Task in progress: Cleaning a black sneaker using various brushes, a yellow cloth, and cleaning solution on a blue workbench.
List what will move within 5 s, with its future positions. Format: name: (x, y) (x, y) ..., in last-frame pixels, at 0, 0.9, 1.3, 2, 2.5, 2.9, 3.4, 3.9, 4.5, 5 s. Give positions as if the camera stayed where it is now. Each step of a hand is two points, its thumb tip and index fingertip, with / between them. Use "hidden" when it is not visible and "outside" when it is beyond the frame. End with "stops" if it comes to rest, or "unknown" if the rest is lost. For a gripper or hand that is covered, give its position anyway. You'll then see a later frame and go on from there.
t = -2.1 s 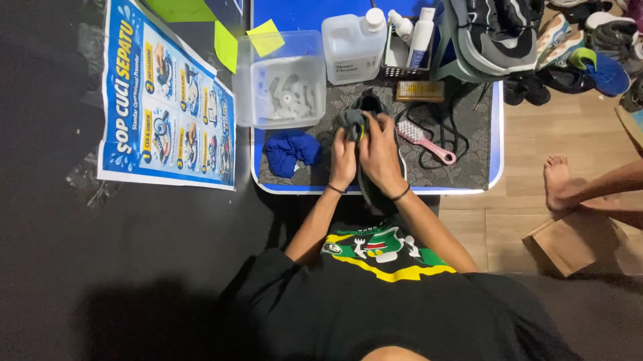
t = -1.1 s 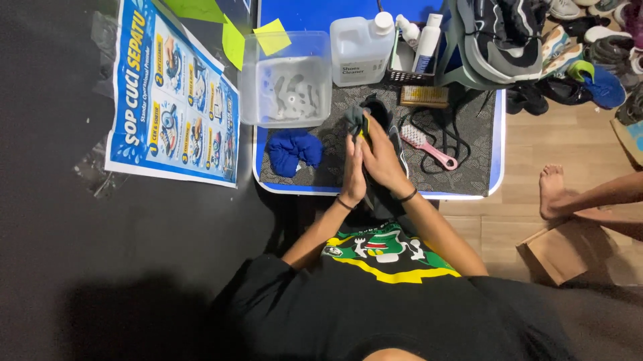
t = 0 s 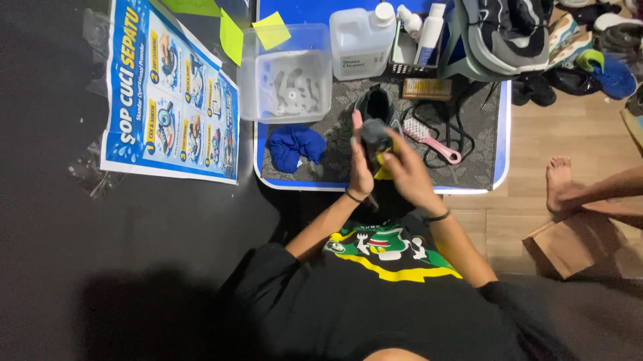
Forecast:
black sneaker with white sole: (382, 155) (391, 150) (390, 149) (378, 144) (360, 131) (357, 140) (365, 142) (376, 146) (387, 147) (385, 147)
yellow and grey cloth: (378, 145) (466, 129) stops
pink scrub brush: (430, 140) (430, 140) (430, 127) (448, 126) (447, 123) (416, 123) (424, 111) (435, 120) (448, 129) (441, 140)
left hand: (356, 143)/(355, 115) (388, 140)/(382, 136) (406, 151)/(389, 145) (383, 134)/(377, 139) (379, 152)/(386, 148) (383, 160)/(390, 157) (402, 179)/(399, 164) (366, 134)/(364, 113) (381, 170)/(379, 117) (372, 159)/(374, 125)
right hand: (387, 152)/(384, 127) (443, 137)/(445, 129) (429, 144)/(440, 138) (442, 140)/(448, 141) (438, 141)/(441, 136) (418, 143)/(419, 124) (412, 143)/(427, 119) (421, 149)/(429, 130) (422, 150)/(437, 140) (454, 163)/(455, 147)

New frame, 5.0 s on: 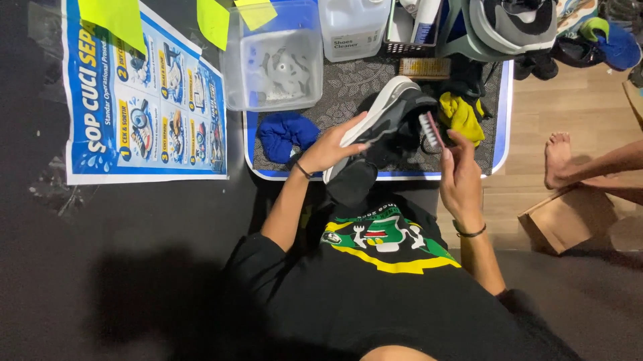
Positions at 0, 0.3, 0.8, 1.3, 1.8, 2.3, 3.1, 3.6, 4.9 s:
black sneaker with white sole: (378, 135) (370, 120) (362, 128) stops
pink scrub brush: (434, 135) (420, 136) (347, 94) (272, 73) (271, 74) (269, 64) (281, 46) stops
left hand: (365, 148)/(366, 111) (351, 136)/(351, 100) (353, 145)/(365, 119) (350, 143)/(349, 145) (350, 143)/(343, 149) (347, 144)/(346, 143) (345, 143)/(377, 122) stops
right hand: (449, 151)/(451, 134) (432, 151)/(425, 133) (373, 117)/(357, 93) (295, 76)/(278, 74) (295, 82)/(281, 78) (296, 61)/(280, 62) (311, 46)/(305, 49) stops

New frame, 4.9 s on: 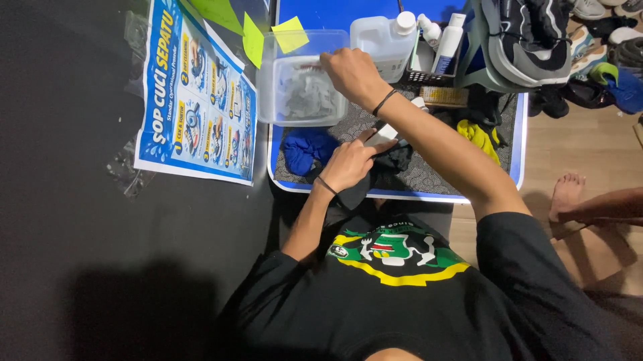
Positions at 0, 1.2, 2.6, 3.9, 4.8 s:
black sneaker with white sole: (382, 147) (384, 145) (386, 139) (394, 135) (396, 132)
pink scrub brush: (314, 65) (320, 68) (335, 63) (417, 141) (401, 152)
left hand: (368, 157)/(396, 140) (369, 153)/(396, 136) (369, 154)/(391, 138) (375, 154)/(393, 129) (378, 152)/(394, 127)
right hand: (337, 64)/(337, 67) (338, 65)/(344, 69) (351, 71)/(340, 75) (422, 161)/(419, 139) (407, 179)/(402, 152)

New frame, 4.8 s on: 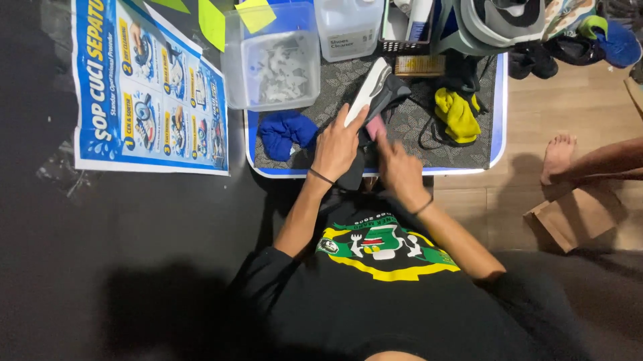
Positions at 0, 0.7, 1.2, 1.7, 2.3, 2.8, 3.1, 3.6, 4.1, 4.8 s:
pink scrub brush: (378, 132) (375, 145) (383, 134) (395, 121) (394, 125) (381, 127) (380, 133) (373, 144) stops
right hand: (387, 159)/(379, 132) (385, 168)/(376, 148) (389, 163)/(383, 139) (398, 146)/(396, 120) (401, 153)/(398, 126) (388, 146)/(383, 122) (393, 153)/(386, 136) (387, 167)/(379, 149) stops

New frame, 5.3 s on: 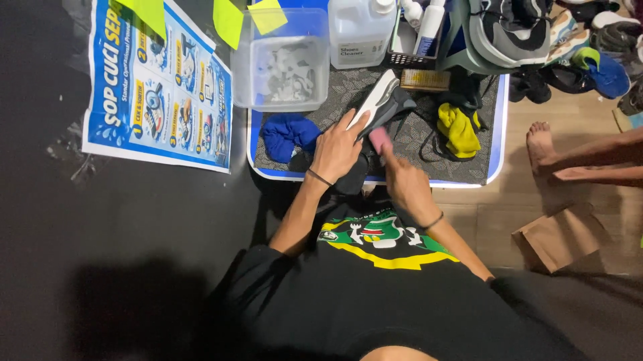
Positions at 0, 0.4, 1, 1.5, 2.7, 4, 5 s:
yellow and grey cloth: (459, 127) (459, 127) (459, 127) (459, 117) (382, 126) (371, 146) (383, 130)
pink scrub brush: (383, 143) (391, 126) (417, 146) (435, 139) stops
right hand: (390, 169)/(385, 147) (397, 154)/(393, 130) (421, 167)/(416, 152) (459, 136)/(465, 123) (369, 145)/(367, 133) (379, 158)/(371, 143) (399, 122)/(392, 119)

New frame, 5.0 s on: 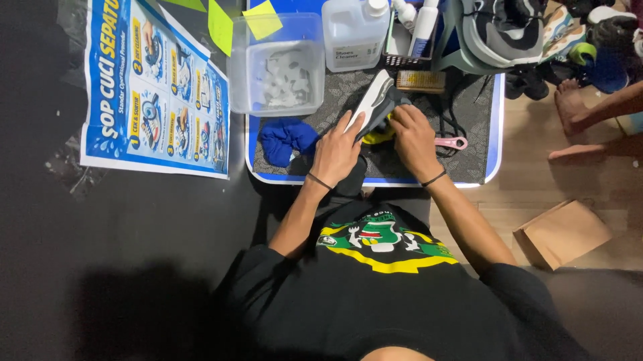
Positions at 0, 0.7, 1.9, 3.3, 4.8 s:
yellow and grey cloth: (381, 131) (382, 135) (399, 137) (412, 124) (462, 108)
right hand: (397, 123)/(390, 121) (391, 135)/(387, 129) (374, 161)/(366, 144) (387, 142)/(384, 125) (471, 121)/(476, 100)

